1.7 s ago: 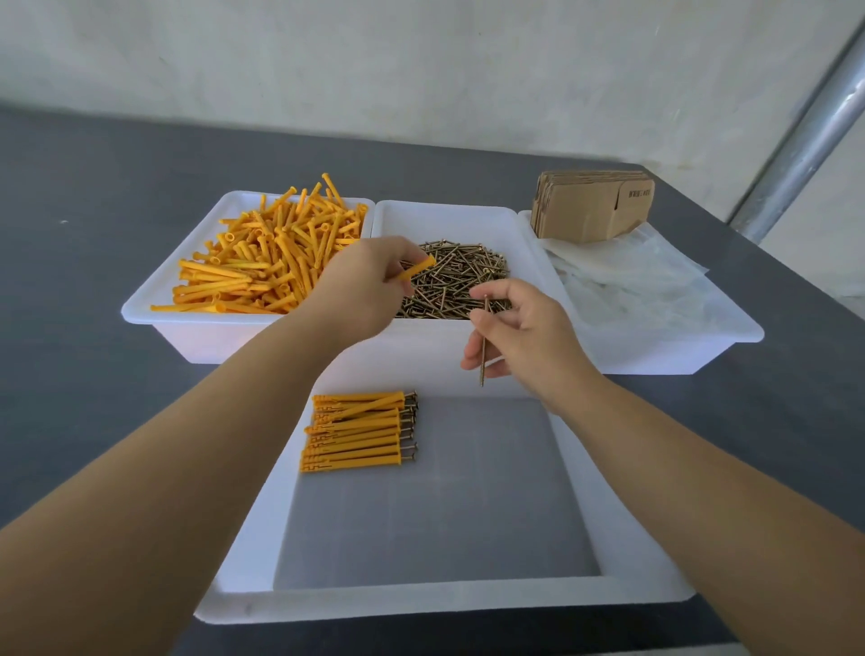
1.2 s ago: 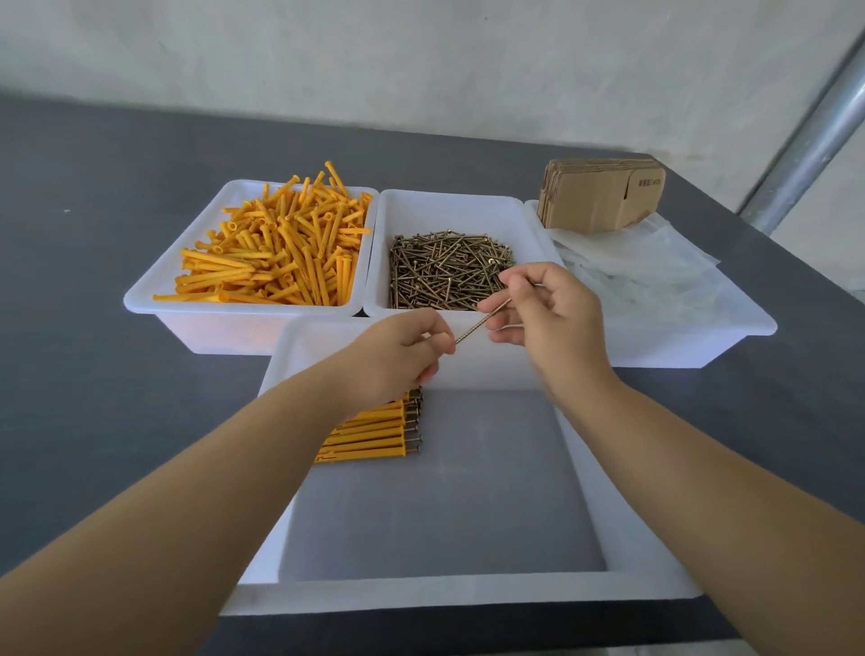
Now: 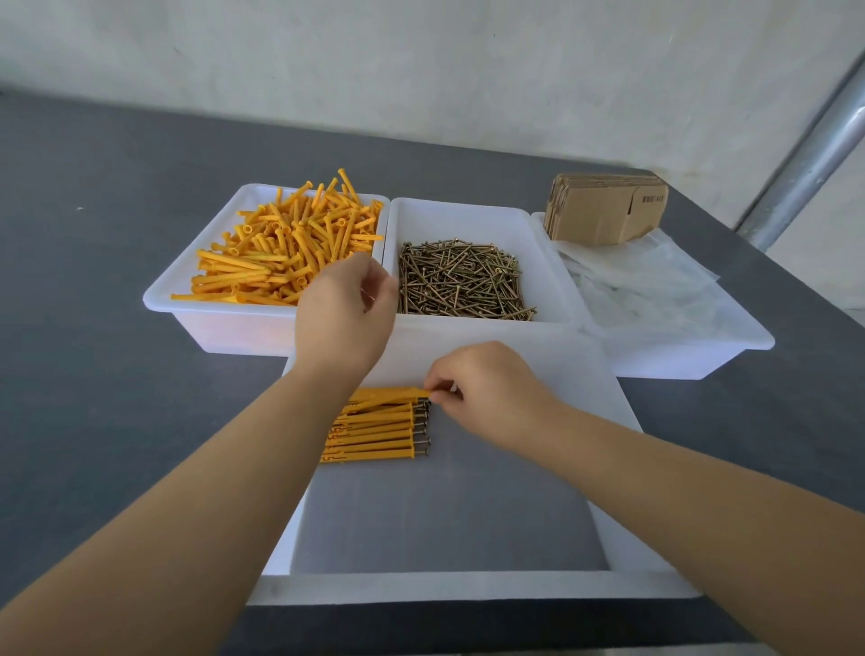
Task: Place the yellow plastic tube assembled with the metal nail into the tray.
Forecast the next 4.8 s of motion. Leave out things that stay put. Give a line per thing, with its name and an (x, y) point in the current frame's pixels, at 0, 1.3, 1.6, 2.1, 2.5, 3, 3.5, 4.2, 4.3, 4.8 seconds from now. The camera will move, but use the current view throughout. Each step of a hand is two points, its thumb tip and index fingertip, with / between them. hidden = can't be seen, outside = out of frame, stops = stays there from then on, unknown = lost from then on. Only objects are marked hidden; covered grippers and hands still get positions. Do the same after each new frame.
yellow plastic tube: hidden hidden (366, 278) (419, 286) (421, 311) (418, 322) (421, 329) (432, 329) (437, 337) (396, 378)
metal nail: hidden hidden (492, 299) (508, 283) (492, 278) (488, 308) (484, 316) (474, 317) hidden hidden
left hand: (386, 274)/(385, 289) (354, 283)/(361, 265) (377, 264)/(388, 240) (439, 280)/(431, 268) (452, 308)/(449, 300) (442, 315)/(447, 307) (444, 326)/(447, 318) (450, 329)/(461, 315) (440, 336)/(469, 327) (364, 282)/(374, 270)
right hand: (430, 387)/(423, 386) (503, 302)/(491, 304) (500, 297)/(490, 288) (536, 263)/(529, 268) (527, 294)/(517, 281) (522, 304)/(504, 301) (525, 300)/(503, 298) (492, 306)/(470, 289) (467, 317)/(458, 284) (442, 360)/(432, 355)

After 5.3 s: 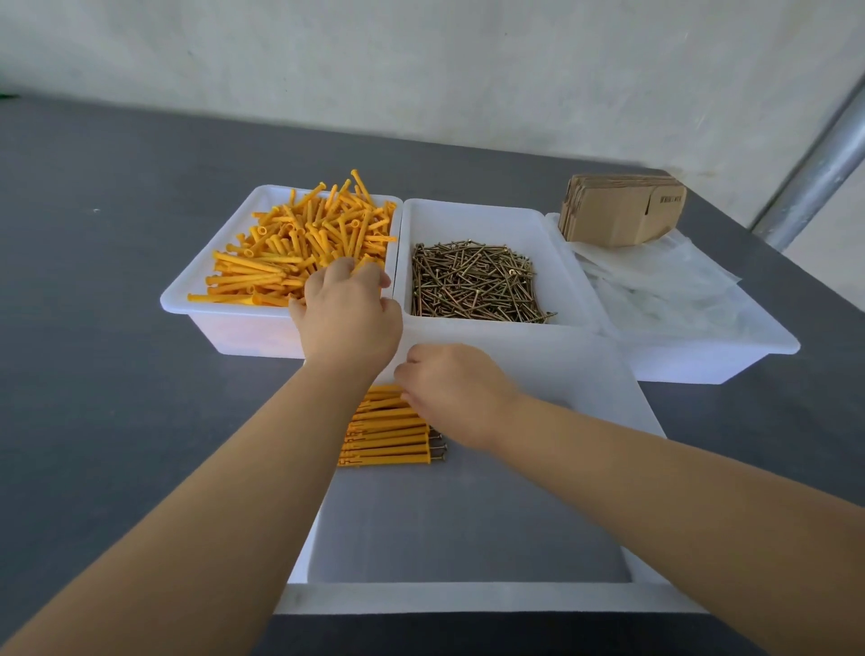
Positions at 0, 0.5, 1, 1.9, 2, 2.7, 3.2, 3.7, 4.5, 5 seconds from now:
yellow plastic tube: hidden hidden hidden (478, 326) (479, 331) (492, 349) (458, 347) (384, 384) hidden hidden
metal nail: hidden hidden hidden (520, 322) (517, 323) (518, 346) hidden hidden hidden hidden
left hand: (377, 295)/(381, 279) (382, 292)/(370, 325) (390, 286)/(371, 336) (484, 323)/(475, 340) (478, 328)/(464, 345) (490, 350)/(479, 369) (451, 313)/(452, 316) (376, 291)/(368, 298) (379, 290)/(371, 326) (427, 296)/(423, 231)
right hand: (407, 379)/(408, 382) (497, 320)/(505, 307) (536, 275)/(526, 285) (509, 324)/(498, 315) (510, 325)/(500, 315) (500, 353)/(480, 288) (488, 350)/(484, 344) (418, 372)/(417, 369) (507, 315)/(496, 312) (541, 279)/(523, 283)

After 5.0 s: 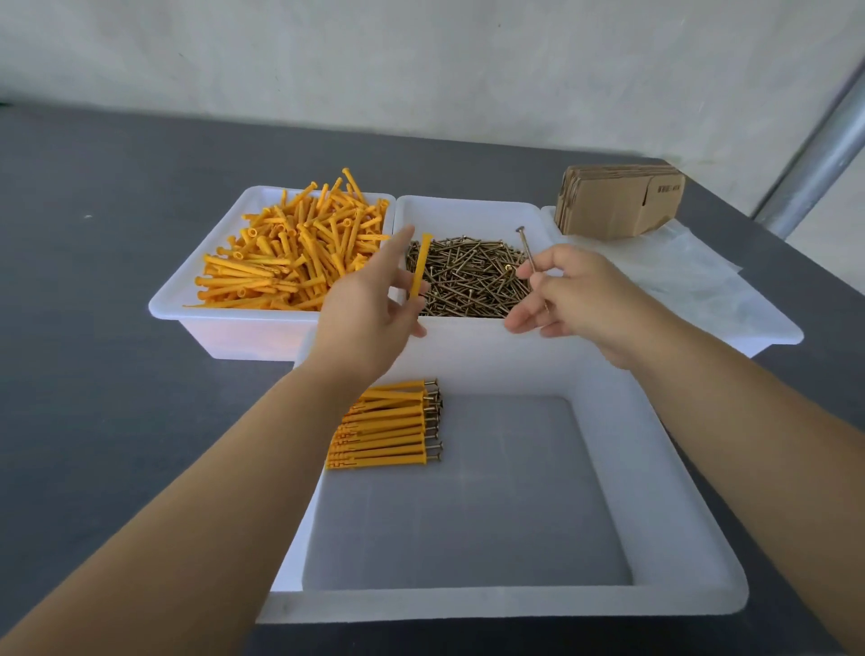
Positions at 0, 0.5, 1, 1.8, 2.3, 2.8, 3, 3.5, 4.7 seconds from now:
yellow plastic tube: (418, 273) (478, 319) (485, 336) (432, 352) (378, 387) hidden hidden hidden hidden
metal nail: (531, 260) (552, 295) (530, 304) hidden hidden hidden hidden hidden hidden
yellow plastic tube: hidden hidden hidden hidden hidden hidden hidden (368, 276) (442, 306)
left hand: (418, 296)/(412, 229) (477, 318)/(491, 318) (477, 336)/(485, 352) (401, 281)/(421, 283) (367, 291)/(364, 301) (359, 291)/(359, 333) (359, 295)/(364, 318) (376, 262)/(379, 259) (453, 309)/(449, 285)
right hand: (534, 274)/(516, 279) (537, 297)/(544, 283) (507, 316)/(528, 265) (472, 355)/(463, 345) (422, 369)/(426, 374) (486, 317)/(499, 300) (490, 314)/(497, 309) (504, 304)/(503, 307) (506, 326)/(488, 311)

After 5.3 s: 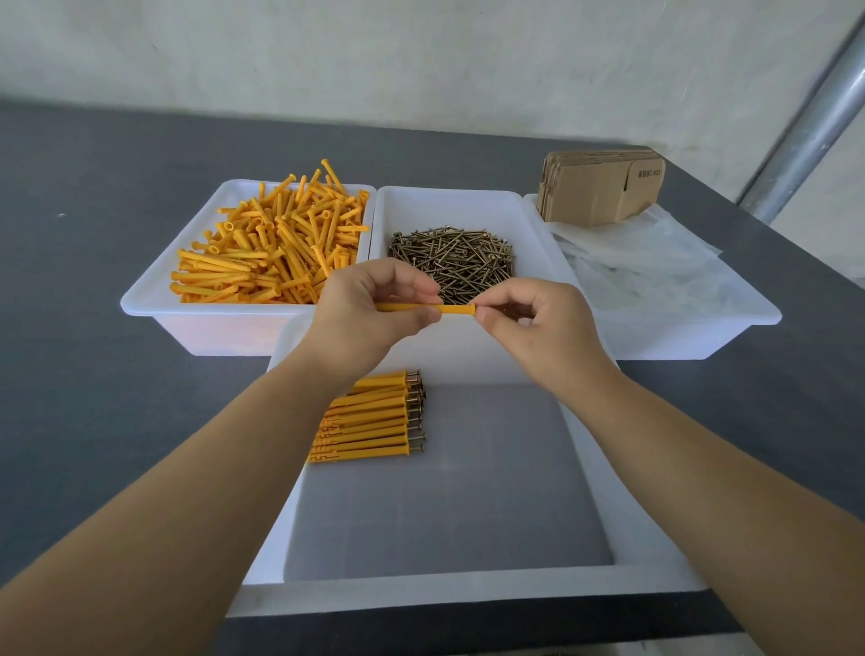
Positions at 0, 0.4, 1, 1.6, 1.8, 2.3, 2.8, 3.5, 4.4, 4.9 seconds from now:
yellow plastic tube: (424, 308) (441, 314) (371, 394) (365, 416) (365, 416) (365, 416) (365, 416) hidden hidden hidden
yellow plastic tube: hidden hidden hidden hidden hidden hidden hidden (425, 265) (462, 311) (433, 339)
metal nail: hidden hidden hidden hidden hidden hidden hidden (499, 298) (469, 307) hidden
left hand: (433, 320)/(433, 292) (451, 317)/(457, 312) (332, 259)/(345, 256) (360, 282)/(355, 277) (376, 285)/(356, 275) (367, 279)/(340, 287) (367, 279)/(347, 314) (420, 283)/(446, 274) (468, 316)/(467, 343) (429, 318)/(433, 281)
right hand: (479, 310)/(469, 303) (486, 313)/(461, 262) (420, 388)/(411, 382) (410, 407)/(394, 400) (413, 389)/(405, 384) (487, 259)/(481, 241) (484, 306)/(487, 301) (496, 290)/(487, 233) (481, 290)/(465, 288) (456, 341)/(447, 329)

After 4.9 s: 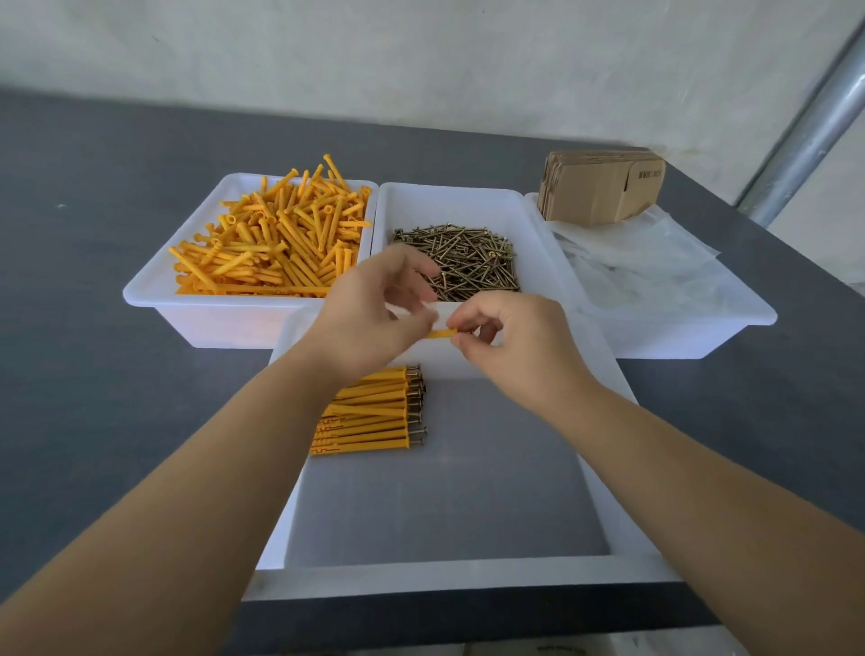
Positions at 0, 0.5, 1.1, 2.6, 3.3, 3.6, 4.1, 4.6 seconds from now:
yellow plastic tube: (435, 334) (369, 363) hidden hidden hidden hidden hidden hidden
yellow plastic tube: hidden hidden hidden (471, 319) (439, 350) (386, 434) (356, 461) (361, 469)
metal nail: hidden hidden hidden (519, 285) (465, 346) (455, 370) (437, 410) (419, 453)
left hand: (431, 312)/(436, 276) (361, 289)/(357, 266) (334, 265)/(336, 260) (473, 323)/(486, 317) (430, 329)/(455, 311) (411, 275)/(421, 277) (365, 271)/(357, 261) (366, 274)/(344, 316)
right hand: (457, 336)/(449, 324) (414, 354)/(407, 354) (481, 303)/(487, 297) (550, 259)/(549, 243) (445, 361)/(452, 346) (433, 420)/(424, 411) (402, 438)/(402, 430) (457, 297)/(453, 300)

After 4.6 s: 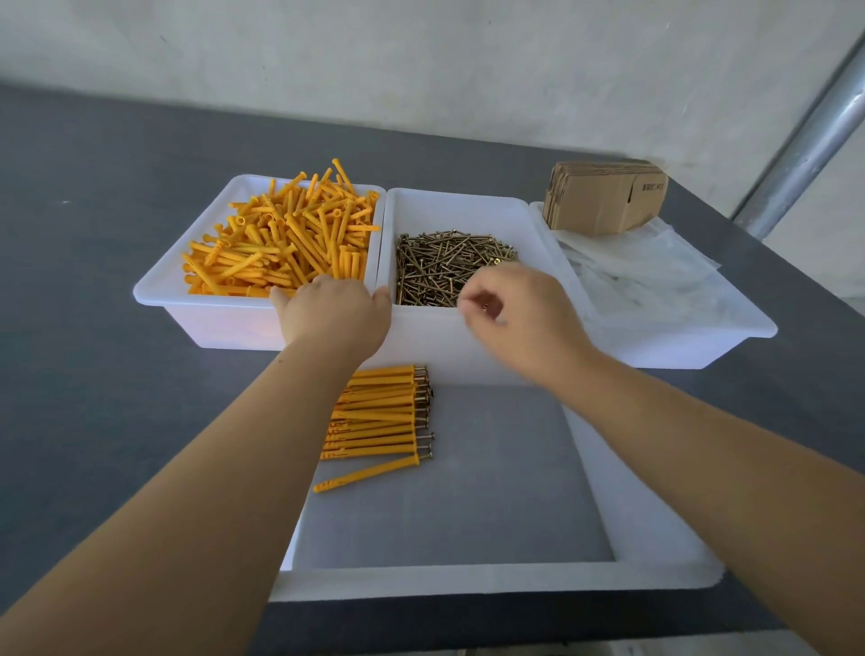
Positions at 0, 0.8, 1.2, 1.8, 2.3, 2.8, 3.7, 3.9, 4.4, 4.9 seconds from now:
yellow plastic tube: hidden (351, 242) (447, 279) (469, 329) (469, 338) (490, 372) (527, 431) (515, 428) (527, 405) (524, 401)
metal nail: hidden hidden (493, 266) (497, 322) (495, 331) (499, 327) hidden hidden hidden (474, 392)
left hand: (375, 278)/(353, 320) (360, 223)/(365, 215) (456, 273)/(466, 271) (483, 332)/(472, 355) (478, 339)/(479, 358) (483, 340)/(471, 356) (516, 412)/(506, 393) (483, 412)/(477, 404) (492, 385)/(496, 387) (350, 229)/(367, 215)
right hand: (466, 303)/(463, 306) (507, 294)/(505, 300) (514, 238)/(507, 240) (486, 322)/(475, 316) (483, 335)/(475, 335) (488, 330)/(460, 283) (542, 275)/(541, 242) (540, 275)/(539, 243) (527, 293)/(519, 262) (530, 293)/(518, 266)

